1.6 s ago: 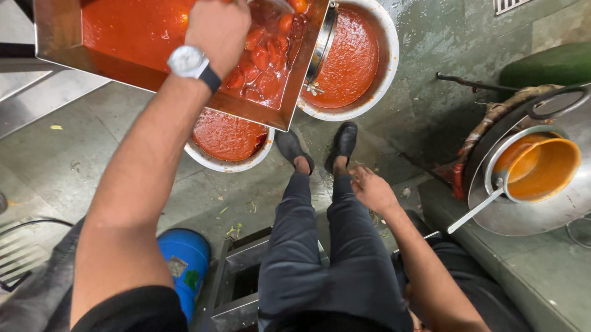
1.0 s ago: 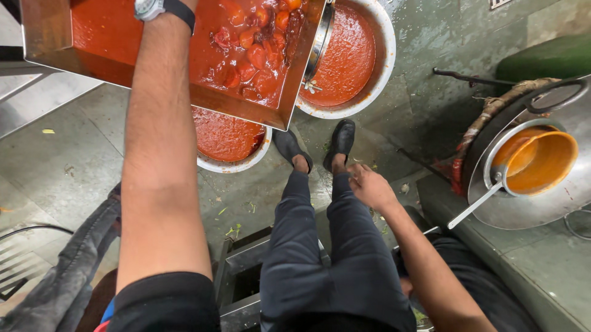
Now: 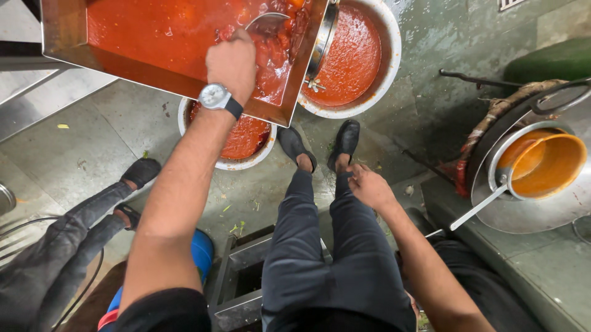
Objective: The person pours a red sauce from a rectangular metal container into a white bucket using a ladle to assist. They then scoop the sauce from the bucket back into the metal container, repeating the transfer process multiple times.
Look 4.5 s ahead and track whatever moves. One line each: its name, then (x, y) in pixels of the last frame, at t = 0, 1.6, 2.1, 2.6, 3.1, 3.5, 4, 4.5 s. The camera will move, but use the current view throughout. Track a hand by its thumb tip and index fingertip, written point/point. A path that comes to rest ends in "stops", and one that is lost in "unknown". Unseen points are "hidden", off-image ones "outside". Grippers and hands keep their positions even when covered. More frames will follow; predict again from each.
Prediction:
long-handled metal ladle pot: (542, 165) (542, 165) (542, 165) (542, 165) (542, 165) (542, 165) (544, 163) (527, 162)
round metal sieve: (265, 24) (258, 41) (263, 38) hidden hidden hidden (251, 19) (268, 7)
left hand: (239, 52)/(233, 37) (252, 67)/(244, 59) (247, 71)/(245, 70) (245, 52)/(246, 53) (196, 58)/(194, 67) (232, 38)/(227, 49) (242, 55)/(229, 42) (237, 37)/(234, 22)
right hand: (351, 180)/(350, 170) (397, 171)/(394, 162) (407, 167)/(404, 157) (407, 167)/(405, 157) (398, 170)/(395, 161) (382, 171)/(380, 162) (474, 205)/(493, 205) (483, 198)/(479, 202)

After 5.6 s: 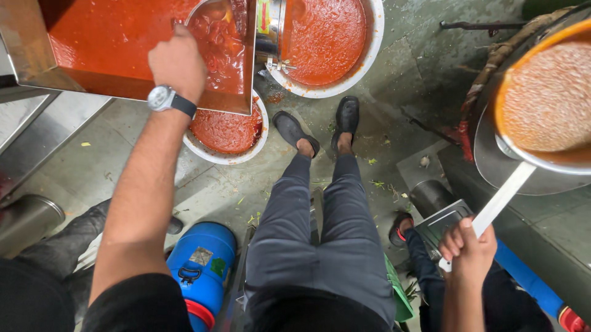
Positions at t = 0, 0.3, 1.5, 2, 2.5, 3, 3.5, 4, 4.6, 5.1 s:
long-handled metal ladle pot: (549, 100) (476, 47) (321, 34) (332, 41) (333, 48) (338, 73) (262, 132) (234, 102) (220, 121) (235, 109)
round metal sieve: (210, 13) (224, 22) (214, 26) (207, 51) (200, 77) (193, 103) (185, 154) (181, 187) (179, 193) (178, 193)
left hand: (188, 51)/(181, 39) (205, 67)/(196, 59) (211, 66)/(201, 57) (195, 77)/(185, 67) (193, 90)/(191, 94) (166, 95)/(168, 113) (163, 153)/(161, 153) (175, 191)/(176, 192) (171, 196)/(174, 202) (173, 197)/(174, 203)
right hand: (465, 218)/(466, 222) (421, 180)/(423, 179) (346, 82)/(347, 82) (363, 106)/(368, 102) (359, 117)/(359, 115) (373, 158)/(373, 154) (322, 185)/(319, 180) (292, 144)/(292, 136) (291, 155)/(285, 142) (295, 149)/(292, 140)

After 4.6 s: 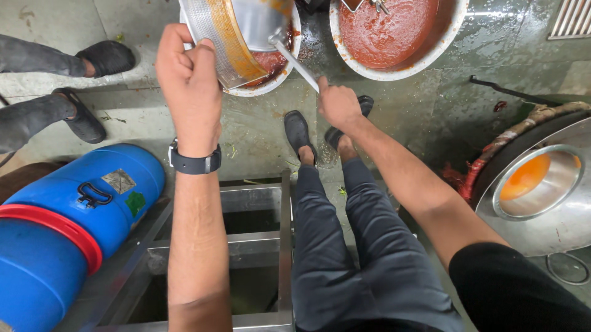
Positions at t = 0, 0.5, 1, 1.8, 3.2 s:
long-handled metal ladle pot: (263, 20) (278, 24) (347, 64) (433, 29) (567, 189)
round metal sieve: (222, 41) (227, 37) outside outside outside
left hand: (207, 38)/(208, 49) (214, 39)/(213, 48) (237, 36)/(237, 39) outside outside
right hand: (324, 106)/(327, 88) (317, 107)/(319, 97) (371, 158)/(373, 154) (406, 117)/(413, 112) (474, 228)/(473, 234)

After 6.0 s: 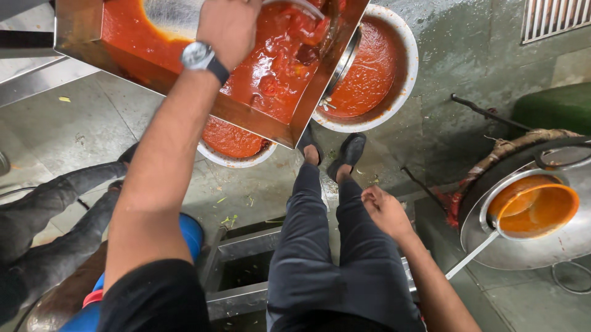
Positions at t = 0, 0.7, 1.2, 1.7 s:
round metal sieve: (189, 14) (180, 38) hidden hidden
left hand: (248, 19)/(252, 11) (211, 65)/(201, 53) (234, 210)/(233, 205) (269, 208)/(268, 204)
right hand: (366, 199)/(366, 195) (244, 46)/(235, 36) unknown

